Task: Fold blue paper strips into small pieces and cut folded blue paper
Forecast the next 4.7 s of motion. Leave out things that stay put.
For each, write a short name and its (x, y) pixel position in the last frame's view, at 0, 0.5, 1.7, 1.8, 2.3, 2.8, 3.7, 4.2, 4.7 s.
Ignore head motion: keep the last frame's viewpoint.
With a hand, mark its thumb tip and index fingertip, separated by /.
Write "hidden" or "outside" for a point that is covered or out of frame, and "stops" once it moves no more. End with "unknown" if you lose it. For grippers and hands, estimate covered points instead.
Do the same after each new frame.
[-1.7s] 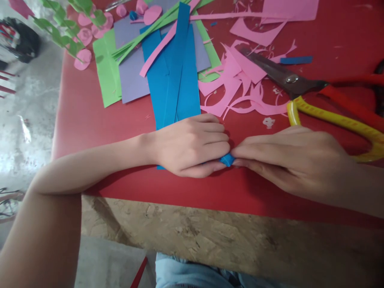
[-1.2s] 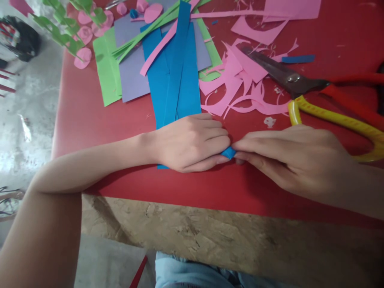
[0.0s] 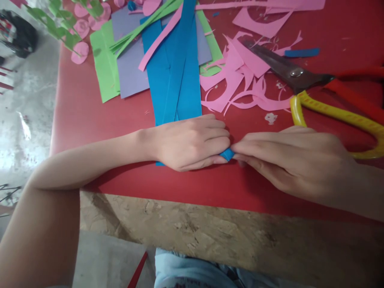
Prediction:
small folded blue paper star: (227, 154) (226, 153) (227, 151) (228, 151) (231, 148) (231, 148) (236, 145) (234, 149) (239, 144)
left hand: (225, 163)/(218, 155) (225, 162)/(221, 155) (228, 160)/(218, 153) (227, 160)/(219, 152) (228, 157)/(219, 152) (230, 157)/(221, 147) (232, 147)/(227, 142) (232, 145)/(226, 144) (230, 149)/(221, 144)
right hand: (239, 152)/(230, 155) (241, 149)/(236, 161) (241, 151)/(241, 170) (240, 149)/(238, 164) (239, 151)/(235, 154) unknown

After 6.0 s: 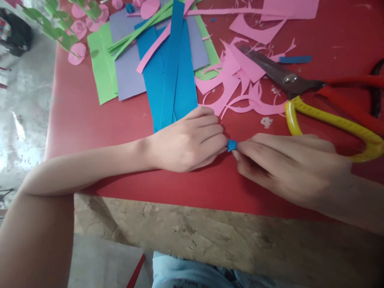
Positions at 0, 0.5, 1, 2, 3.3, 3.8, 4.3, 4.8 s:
left hand: (224, 147)/(215, 146) (221, 146)/(212, 151) (224, 149)/(213, 151) (228, 155)/(214, 155) (222, 149)/(210, 150) (221, 148)/(214, 147) (227, 152)/(223, 146) (230, 150)/(218, 142)
right hand: (237, 148)/(245, 161) (235, 150)/(240, 160) (239, 148)/(240, 158) (234, 155)/(243, 160) (236, 148)/(238, 154) (232, 148)/(234, 143) (234, 146)/(237, 144) (240, 145)/(237, 146)

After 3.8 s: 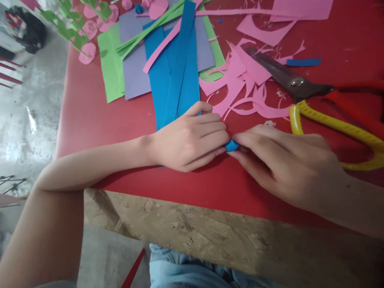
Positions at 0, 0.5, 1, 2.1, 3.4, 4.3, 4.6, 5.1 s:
small folded blue paper star: (232, 146) (233, 146) (231, 145) (228, 151) (229, 155) (226, 161) stops
left hand: (222, 150)/(215, 148) (228, 154)/(224, 147) (230, 152)/(220, 143) (227, 157)/(221, 148) (233, 166)/(216, 153) (222, 156)/(217, 153) (223, 160)/(211, 154) (222, 163)/(210, 158)
right hand: (232, 150)/(235, 145) (234, 148)/(238, 146) (240, 147)/(238, 148) (235, 153)/(237, 157) (231, 156)/(233, 163) (233, 157)/(234, 168) (230, 160)/(236, 169) (232, 162)/(236, 172)

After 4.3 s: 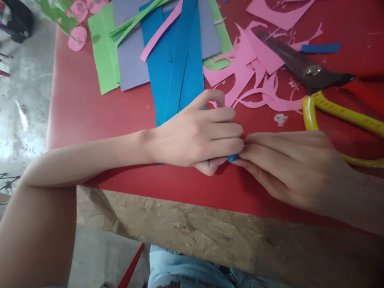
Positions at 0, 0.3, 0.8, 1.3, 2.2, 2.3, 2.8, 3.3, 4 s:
small folded blue paper star: (233, 158) (232, 159) (232, 160) (235, 155) (234, 149) (234, 148) (238, 141) (239, 149) (239, 156)
left hand: (230, 153)/(223, 149) (230, 157)/(216, 150) (229, 160)/(214, 155) (230, 157)/(222, 152) (226, 149)/(221, 149) (227, 148)/(221, 148) (233, 149)/(224, 145) (240, 161)/(222, 142) (237, 163)/(229, 150)
right hand: (241, 153)/(241, 165) (238, 157)/(242, 167) (240, 159)/(243, 169) (243, 154)/(247, 166) (243, 146)/(241, 162) (243, 146)/(241, 161) (241, 144)/(237, 151) (251, 150)/(241, 146) (247, 154)/(252, 170)

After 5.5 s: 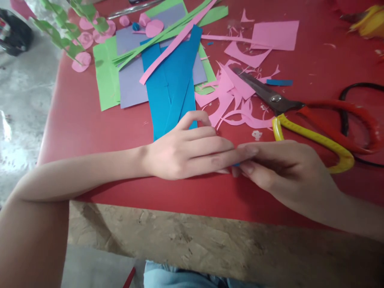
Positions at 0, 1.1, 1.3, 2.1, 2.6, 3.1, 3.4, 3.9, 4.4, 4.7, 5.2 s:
small folded blue paper star: (236, 165) (230, 160) (229, 158) (225, 160) (224, 165) (226, 157) (227, 162) stops
left hand: (225, 168)/(241, 156) (224, 165)/(216, 156) (222, 163)/(216, 155) (220, 160)/(210, 162) (217, 153)/(207, 164) (224, 164)/(212, 154) (223, 168)/(216, 157) (224, 165)/(216, 156) (221, 161)/(211, 157) (219, 161)/(210, 158) (218, 160)/(206, 164)
right hand: (238, 159)/(240, 179) (234, 161)/(238, 172) (233, 160)/(238, 171) (230, 162)/(234, 173) (231, 163)/(233, 172) (232, 162)/(234, 170) (234, 162)/(238, 171) (233, 163)/(240, 174) (232, 163)/(238, 173) (230, 163)/(237, 173) (233, 163)/(236, 175)

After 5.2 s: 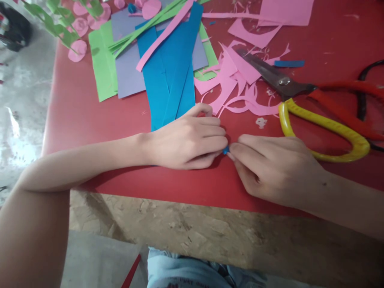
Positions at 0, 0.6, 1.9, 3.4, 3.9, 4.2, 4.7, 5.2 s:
small folded blue paper star: (226, 150) (225, 149) (227, 153) (225, 155) (220, 165) (218, 153) (219, 151) (219, 149)
left hand: (219, 149)/(206, 154) (215, 142)/(201, 149) (221, 155)/(217, 150) (221, 155)/(208, 155) (237, 174)/(218, 159) (229, 159)/(216, 152) (228, 151)/(214, 151) (232, 156)/(213, 148)
right hand: (235, 152)/(237, 165) (235, 151)/(238, 166) (232, 154)/(240, 166) (232, 153)/(237, 164) (224, 177)/(227, 187) (236, 162)/(235, 170) (233, 143)/(232, 148) (229, 146)/(223, 147)

